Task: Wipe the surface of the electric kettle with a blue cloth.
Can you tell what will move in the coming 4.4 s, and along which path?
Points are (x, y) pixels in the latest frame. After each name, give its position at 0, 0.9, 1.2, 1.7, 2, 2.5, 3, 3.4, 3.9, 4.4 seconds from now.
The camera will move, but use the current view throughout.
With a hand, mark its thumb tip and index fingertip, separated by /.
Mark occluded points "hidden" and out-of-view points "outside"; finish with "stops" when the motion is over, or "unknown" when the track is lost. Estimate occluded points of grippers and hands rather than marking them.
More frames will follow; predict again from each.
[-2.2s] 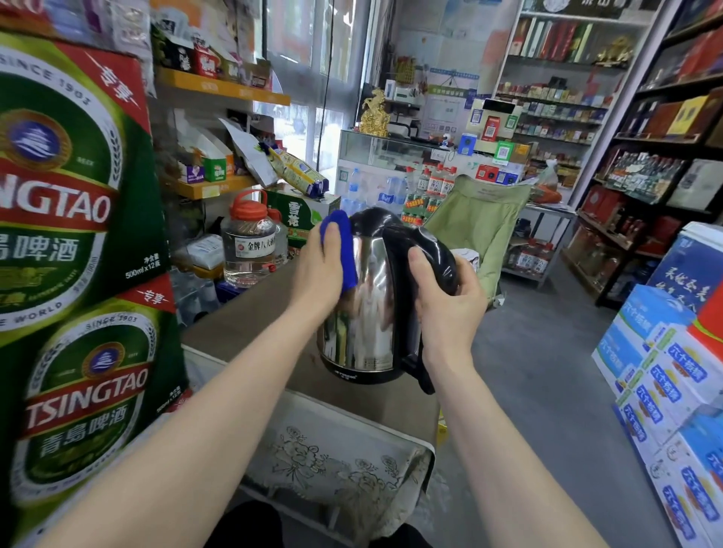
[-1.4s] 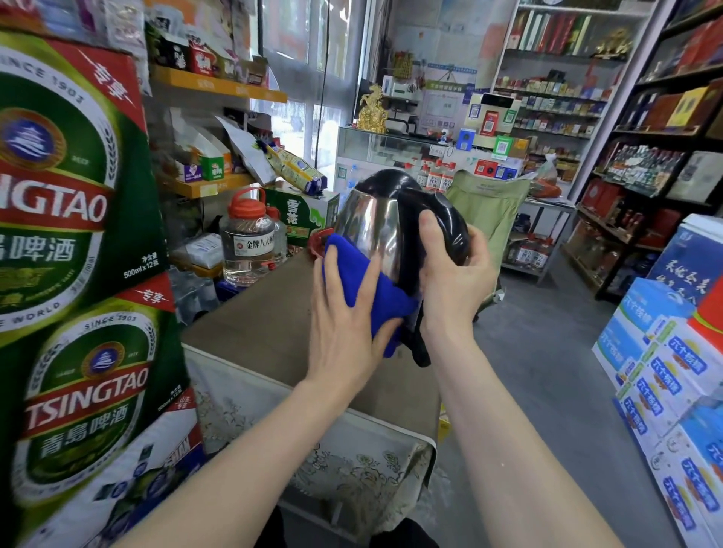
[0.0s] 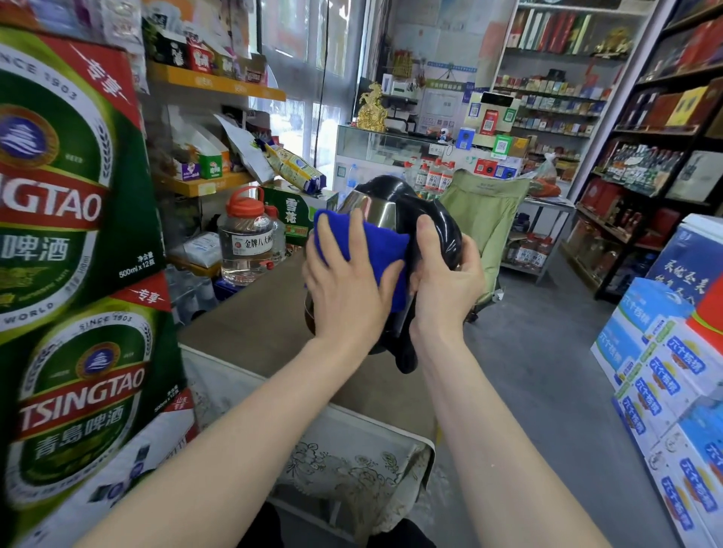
stainless steel electric kettle: (382, 262) (369, 280) (372, 293) (380, 269) (392, 255) (399, 243) (389, 239) (395, 234) (391, 253) (388, 251)
blue cloth: (365, 249) (322, 237) (311, 240) (377, 264) (381, 235) (386, 255) (392, 237) (387, 236) (397, 218) (407, 236)
left hand: (395, 259)/(350, 215) (326, 197)/(328, 202) (317, 209)/(314, 207) (414, 296)/(398, 230) (407, 226)/(361, 173) (426, 271)/(396, 208) (437, 277)/(424, 210) (420, 265)/(400, 200) (416, 229)/(398, 169) (441, 279)/(448, 220)
right hand: (422, 220)/(429, 240) (453, 207)/(442, 221) (447, 208)/(448, 239) (460, 205)/(460, 239) (479, 194)/(468, 226) (500, 203)/(479, 234) (492, 198)/(477, 222) (497, 192)/(478, 221) (473, 197)/(464, 223) (483, 186)/(467, 212)

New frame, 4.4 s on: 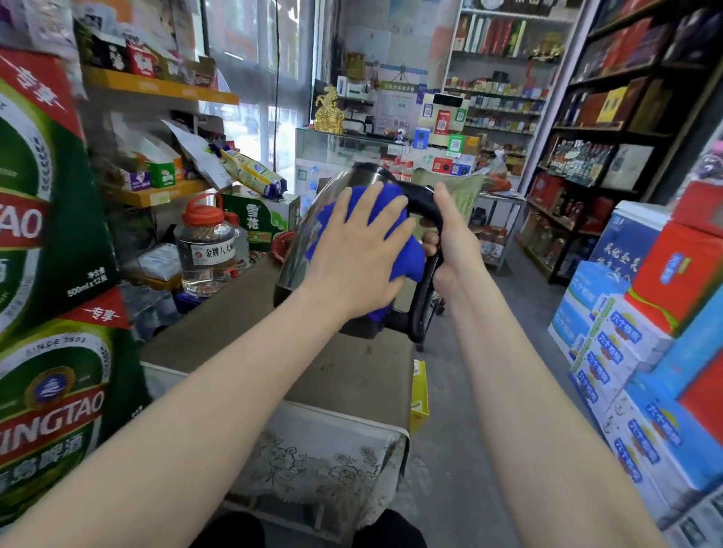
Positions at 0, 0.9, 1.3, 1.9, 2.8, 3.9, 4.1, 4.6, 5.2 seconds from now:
stainless steel electric kettle: (350, 251) (378, 235) (355, 240) (348, 249) (377, 230) (355, 260) (347, 265) (364, 245) (345, 259)
blue cloth: (367, 235) (353, 225) (367, 230) (300, 223) (331, 218) (342, 219) (312, 200) (333, 214) (277, 268)
left hand: (401, 273)/(404, 217) (363, 207)/(339, 183) (399, 258)/(394, 207) (303, 191)/(312, 223) (332, 192)/(324, 185) (394, 237)/(378, 176) (314, 184)/(301, 183) (349, 229)/(321, 184) (285, 210)/(304, 234)
right hand: (433, 184)/(422, 209) (460, 175)/(444, 211) (439, 180)/(427, 208) (442, 180)/(429, 219) (472, 162)/(460, 199) (420, 189)/(420, 222) (418, 193)/(424, 231) (424, 173)/(421, 211) (437, 193)/(429, 221)

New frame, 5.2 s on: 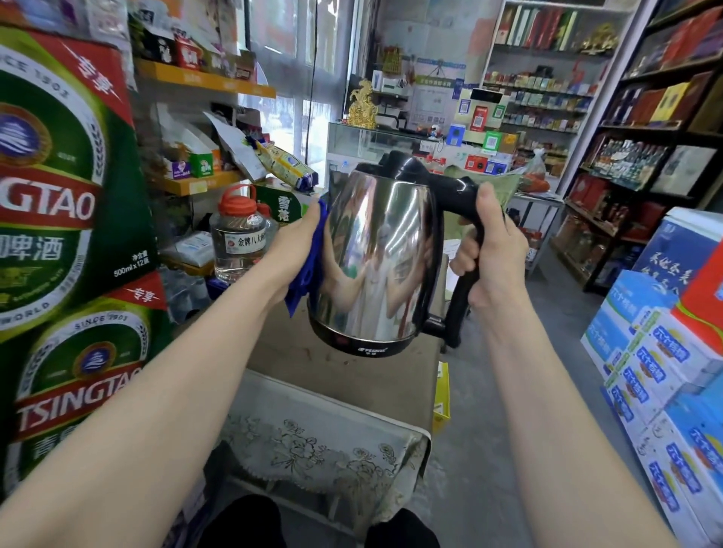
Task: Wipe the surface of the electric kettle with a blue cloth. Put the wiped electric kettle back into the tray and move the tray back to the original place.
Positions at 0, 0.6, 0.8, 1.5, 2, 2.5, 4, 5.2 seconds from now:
stainless steel electric kettle: (377, 254) (413, 239) (404, 235) (384, 248) (386, 252) (385, 265) (374, 302) (396, 162)
blue cloth: (308, 260) (366, 228) (389, 252) (392, 226) (381, 224) (362, 210) (290, 347) (290, 347)
left hand: (319, 202)/(337, 227) (385, 243)/(373, 213) (425, 280)/(422, 250) (437, 252)/(431, 219) (392, 204)/(356, 157) (387, 216)/(356, 178) (332, 292)/(338, 293) (395, 177)/(359, 154)
right hand: (478, 190)/(467, 219) (508, 197)/(485, 231) (508, 198)/(484, 231) (468, 182)/(459, 215) (448, 178)/(447, 220) (442, 197)/(441, 235) (427, 256)/(435, 290) (445, 159)/(442, 151)

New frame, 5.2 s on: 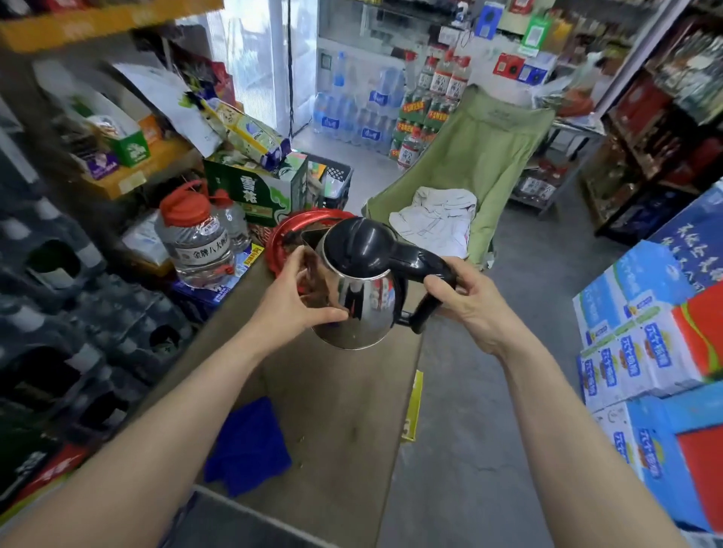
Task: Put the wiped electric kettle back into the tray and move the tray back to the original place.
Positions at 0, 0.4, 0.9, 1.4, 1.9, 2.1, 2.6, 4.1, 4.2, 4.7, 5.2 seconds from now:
stainless steel electric kettle: (357, 280) (391, 268) (416, 263) (362, 208) (341, 203) (339, 204) (340, 210) (336, 251) (341, 251) (391, 284) (503, 518)
round red tray: (313, 244) (313, 244) (313, 244) (313, 244) (313, 244) (313, 244) (313, 244) (360, 270) (367, 272) (427, 319) (522, 513)
black kettle base with cord: (313, 237) (313, 237) (313, 237) (313, 237) (313, 237) (313, 237) (313, 237) (367, 270) (376, 273) (439, 325) (547, 513)
left hand: (351, 317)/(311, 245) (390, 300)/(338, 237) (422, 292)/(364, 253) (377, 224)/(315, 209) (357, 214)/(306, 204) (358, 213)/(301, 209) (358, 222)/(305, 218) (341, 310)/(315, 309) (348, 315)/(320, 315) (412, 385)/(375, 385) outside
right hand: (424, 279)/(421, 268) (447, 278)/(449, 255) (458, 257)/(452, 240) (396, 201)/(390, 186) (365, 191)/(358, 179) (363, 192)/(356, 182) (363, 198)/(356, 186) (379, 232)/(376, 226) (387, 232)/(380, 228) (447, 258)/(430, 242) (511, 384)/(476, 367)

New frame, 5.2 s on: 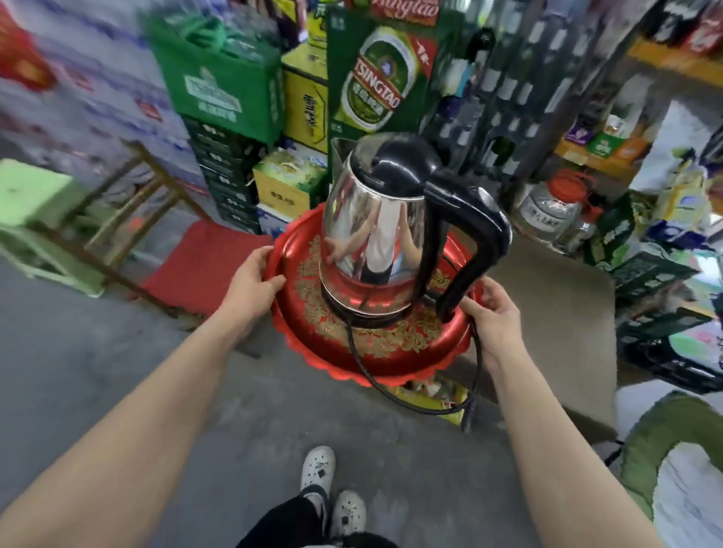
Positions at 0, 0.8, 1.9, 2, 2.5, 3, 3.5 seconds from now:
stainless steel electric kettle: (382, 226) outside outside outside outside outside outside
round red tray: (371, 294) outside outside outside outside outside outside
black kettle base with cord: (369, 307) outside outside outside outside outside outside
left hand: (279, 280)/(276, 249) outside outside outside outside outside outside
right hand: (455, 300)/(466, 277) (94, 240)/(103, 212) outside outside outside outside outside

